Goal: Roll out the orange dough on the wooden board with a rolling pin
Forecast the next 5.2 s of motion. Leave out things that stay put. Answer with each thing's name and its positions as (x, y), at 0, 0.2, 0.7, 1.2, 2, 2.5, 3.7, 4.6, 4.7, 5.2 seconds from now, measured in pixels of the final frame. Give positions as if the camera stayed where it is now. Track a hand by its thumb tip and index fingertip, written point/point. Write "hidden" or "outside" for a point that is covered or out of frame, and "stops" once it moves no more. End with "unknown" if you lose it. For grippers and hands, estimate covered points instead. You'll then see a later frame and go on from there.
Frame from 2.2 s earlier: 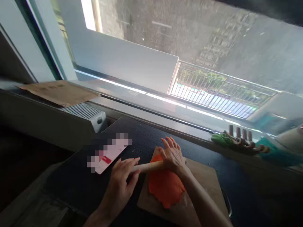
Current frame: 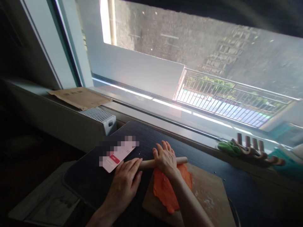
wooden rolling pin: (156, 163) (162, 177) (163, 177) (171, 183) (168, 171) (169, 180) (170, 181) (173, 164) (173, 165) (173, 162)
left hand: (140, 171)/(144, 160) (145, 178)/(149, 170) (148, 177)/(148, 172) (160, 173)/(158, 174) (171, 151)/(170, 143) (172, 165)/(172, 154) (173, 175)/(173, 161) (178, 147)/(176, 141) stops
right hand: (155, 149)/(157, 145) (159, 176)/(160, 164) (165, 151)/(166, 144) (178, 167)/(178, 157) (187, 167)/(187, 160) (186, 182)/(185, 173) (184, 189)/(185, 175) (189, 159)/(190, 156) (189, 161)/(190, 158) (188, 157)/(188, 156)

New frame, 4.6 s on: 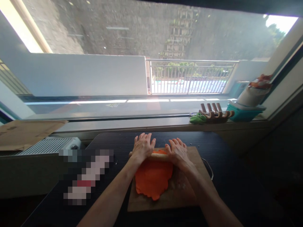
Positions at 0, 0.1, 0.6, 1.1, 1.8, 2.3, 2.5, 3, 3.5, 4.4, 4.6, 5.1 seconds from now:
wooden rolling pin: (155, 156) (155, 157) (154, 155) (154, 160) (153, 155) (153, 161) (154, 151) (152, 169) (152, 169) (154, 173) (152, 168) (153, 172)
left hand: (154, 139)/(152, 134) (154, 141)/(151, 136) (155, 140)/(152, 135) (154, 148)/(153, 141) (154, 141)/(152, 137) (155, 156)/(153, 147) (155, 139)/(152, 135) (148, 173)/(149, 158) (147, 181)/(150, 165) (143, 183)/(146, 166) (143, 172)/(143, 160) (145, 180)/(146, 166)
right hand: (167, 145)/(168, 142) (167, 147)/(169, 143) (166, 143)/(167, 143) (166, 150)/(167, 147) (165, 144)/(166, 142) (163, 156)/(164, 149) (164, 139)/(165, 139) (164, 176)/(163, 160) (165, 172)/(164, 158) (166, 170)/(167, 156) (159, 156)/(161, 149) (161, 162)/(162, 153)

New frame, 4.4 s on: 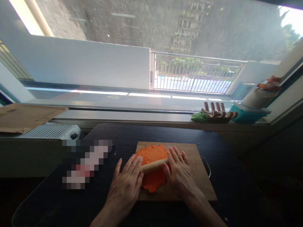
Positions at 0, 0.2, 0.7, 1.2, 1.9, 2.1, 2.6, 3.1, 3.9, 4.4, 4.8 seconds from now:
wooden rolling pin: (151, 166) (150, 161) (151, 165) (159, 174) (161, 181) (156, 172) (159, 179) (164, 189) (161, 180) (163, 191) (163, 177)
left hand: (140, 175)/(145, 159) (141, 164)/(142, 153) (142, 173)/(144, 159) (140, 194)/(154, 180) (149, 195)/(157, 177) (149, 178)/(148, 164) (151, 186)/(154, 169) (147, 197)/(152, 176) (147, 164)/(147, 151) (144, 179)/(146, 162) (151, 159)/(149, 147)
right hand: (164, 164)/(166, 151) (158, 150)/(160, 143) (160, 157)/(161, 147) (169, 171)/(167, 163) (168, 167)/(168, 157) (159, 152)/(161, 143) (167, 163)/(168, 152) (171, 193)/(169, 173) (171, 191)/(168, 171) (172, 216)/(172, 190) (173, 183)/(172, 165)

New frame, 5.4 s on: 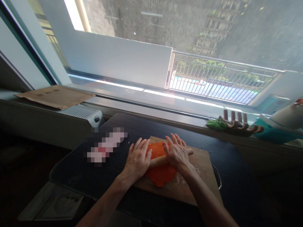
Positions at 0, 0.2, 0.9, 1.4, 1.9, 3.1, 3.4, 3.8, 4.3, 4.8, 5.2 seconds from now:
wooden rolling pin: (164, 160) (164, 166) (157, 158) (160, 162) (155, 159) (151, 152) (156, 160) (155, 151) (160, 142) (161, 143) (161, 152)
left hand: (150, 152)/(150, 142) (143, 171)/(147, 156) (137, 171)/(141, 161) (141, 178)/(147, 166) (136, 175)/(143, 166) (130, 175)/(135, 164) (134, 174)/(139, 162) (137, 158)/(143, 153) (151, 130)/(149, 128) (158, 132)/(156, 129) (156, 144)/(156, 137)
right hand: (165, 146)/(166, 139) (155, 154)/(157, 145) (149, 144)/(150, 137) (153, 152)/(152, 146) (147, 146)/(146, 140) (140, 141)/(143, 133) (153, 153)/(153, 145) (155, 136)/(157, 131) (162, 129)/(164, 127) (166, 133)/(167, 132) (164, 161)/(167, 149)

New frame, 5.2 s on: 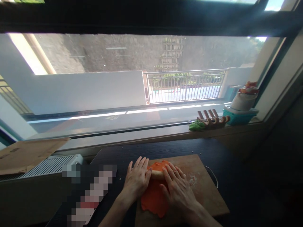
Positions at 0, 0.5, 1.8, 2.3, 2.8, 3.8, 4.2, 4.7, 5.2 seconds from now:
wooden rolling pin: (157, 175) (160, 170) (162, 176) (164, 163) (156, 167) (157, 184) (159, 184) (157, 181) (161, 181)
left hand: (150, 169)/(149, 161) (154, 160)/(154, 156) (152, 172)/(151, 162) (164, 147)/(162, 146) (150, 167)/(149, 159) (143, 205)/(145, 184) (148, 204)/(151, 184) (147, 190)/(147, 174) (150, 191)/(150, 175)
right hand: (162, 184)/(162, 168) (164, 170)/(164, 161) (166, 186)/(166, 170) (171, 161)/(173, 155) (160, 160)/(163, 154) (171, 188)/(169, 173) (162, 175)/(162, 166) (158, 168)/(159, 161) (163, 173)/(164, 164)

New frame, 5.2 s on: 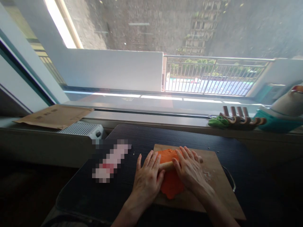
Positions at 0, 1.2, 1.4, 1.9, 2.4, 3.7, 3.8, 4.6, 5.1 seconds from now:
wooden rolling pin: (172, 165) (175, 170) (171, 160) (175, 166) (176, 175) (175, 160) (175, 156) (174, 148) (174, 149)
left hand: (161, 171)/(162, 156) (161, 179)/(164, 163) (162, 159)/(160, 150) (163, 174)/(164, 157) (162, 192)/(165, 173) (161, 165)/(161, 151) (163, 154)/(161, 143) (165, 139)/(163, 134) (163, 140)/(161, 136)
right hand: (175, 159)/(176, 150) (179, 171)/(180, 157) (172, 149)/(173, 145) (178, 165)/(178, 154) (182, 185)/(181, 166) (175, 157)/(175, 149) (175, 146)/(176, 143) (175, 135)/(175, 136) (173, 136)/(174, 136)

